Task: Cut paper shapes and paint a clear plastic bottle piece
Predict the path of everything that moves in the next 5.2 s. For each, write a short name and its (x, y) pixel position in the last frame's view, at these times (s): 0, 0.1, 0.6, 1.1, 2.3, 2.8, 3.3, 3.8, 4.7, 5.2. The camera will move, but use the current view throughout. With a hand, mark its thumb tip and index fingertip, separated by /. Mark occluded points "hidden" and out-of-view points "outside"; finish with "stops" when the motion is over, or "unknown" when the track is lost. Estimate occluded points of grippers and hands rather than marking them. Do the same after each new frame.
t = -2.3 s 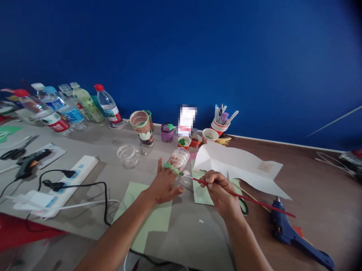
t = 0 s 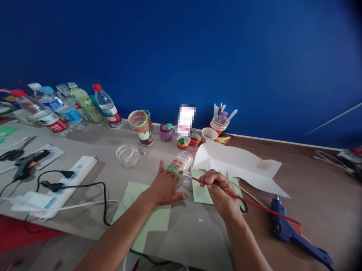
left hand: (190, 199)/(186, 171) (190, 199)/(186, 171) (190, 199)/(186, 172) (187, 195)/(185, 169) (191, 199)/(188, 172) (189, 196)/(187, 169) (180, 185)/(184, 163) (169, 175)/(183, 165) (154, 156)/(178, 157) (148, 153)/(175, 153)
right hand: (207, 184)/(209, 184) (207, 184)/(210, 185) (204, 185)/(205, 189) (203, 187)/(205, 191) (202, 186)/(203, 191) (205, 186)/(207, 191) (216, 177)/(217, 176) (211, 177)/(212, 176) (208, 179)/(208, 176) (206, 178)/(205, 176)

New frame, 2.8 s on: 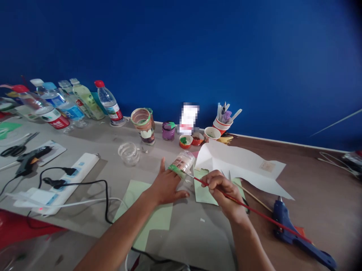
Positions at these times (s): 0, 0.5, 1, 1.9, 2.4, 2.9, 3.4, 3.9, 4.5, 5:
left hand: (192, 196)/(189, 169) (183, 184)/(186, 162) (171, 174)/(185, 165) (156, 155)/(180, 156) (151, 152)/(178, 152) (150, 152)/(177, 152) (148, 153)/(175, 152) (148, 153)/(176, 152) (142, 151)/(170, 147) (141, 150)/(168, 146)
right hand: (208, 186)/(210, 191) (219, 177)/(221, 176) (215, 177)/(216, 176) (211, 179)/(211, 176) (210, 178)/(208, 176) (210, 178)/(208, 177) (211, 179)/(208, 177) (227, 176)/(217, 173) (239, 172)/(224, 170) (250, 168)/(234, 167)

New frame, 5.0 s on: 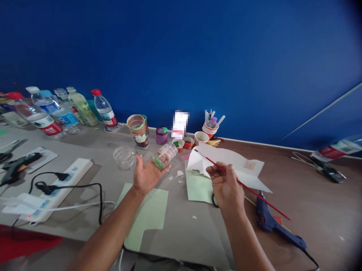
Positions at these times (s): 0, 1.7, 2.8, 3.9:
right hand: (231, 164)/(219, 165) (206, 134)/(207, 137) (213, 128)/(211, 134) (211, 129)/(207, 131)

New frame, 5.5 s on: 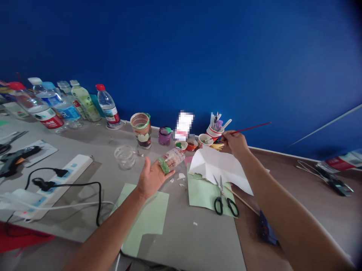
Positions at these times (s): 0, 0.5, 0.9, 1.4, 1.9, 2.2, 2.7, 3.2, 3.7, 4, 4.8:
right hand: (223, 131)/(223, 136) (217, 133)/(216, 136) (223, 131)/(223, 135) (232, 129)/(231, 133) (235, 140)/(234, 139) (235, 141)/(233, 139) (213, 143)/(209, 143) (207, 143)/(204, 142) (205, 142)/(201, 142) (204, 141)/(200, 142) (207, 137)/(203, 139)

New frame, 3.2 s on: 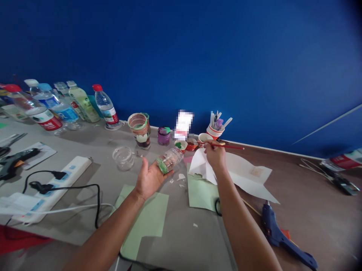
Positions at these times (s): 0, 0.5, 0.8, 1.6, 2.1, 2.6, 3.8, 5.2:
right hand: (207, 143)/(203, 142) (204, 142)/(200, 142) (204, 141)/(200, 141) (207, 137)/(203, 138) (215, 140)/(214, 143) (211, 143)/(210, 145) (208, 170)/(204, 172) (216, 173)/(211, 173)

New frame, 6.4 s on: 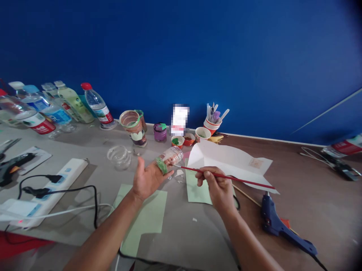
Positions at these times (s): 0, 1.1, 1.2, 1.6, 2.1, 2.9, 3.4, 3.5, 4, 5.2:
left hand: (139, 155)/(168, 154) (139, 155)/(168, 154) (139, 155)/(168, 154) (138, 155)/(170, 154) (136, 155)/(166, 153) (137, 154)/(167, 152) (138, 154)/(168, 153) (139, 154)/(169, 153) (142, 154)/(171, 154) (152, 163)/(178, 161)
right hand: (208, 170)/(202, 170) (204, 176)/(198, 175) (200, 179)/(194, 178) (200, 180)/(193, 179) (202, 177)/(195, 178) (209, 169)/(204, 168) (211, 165)/(207, 166) (212, 165)/(207, 165) stops

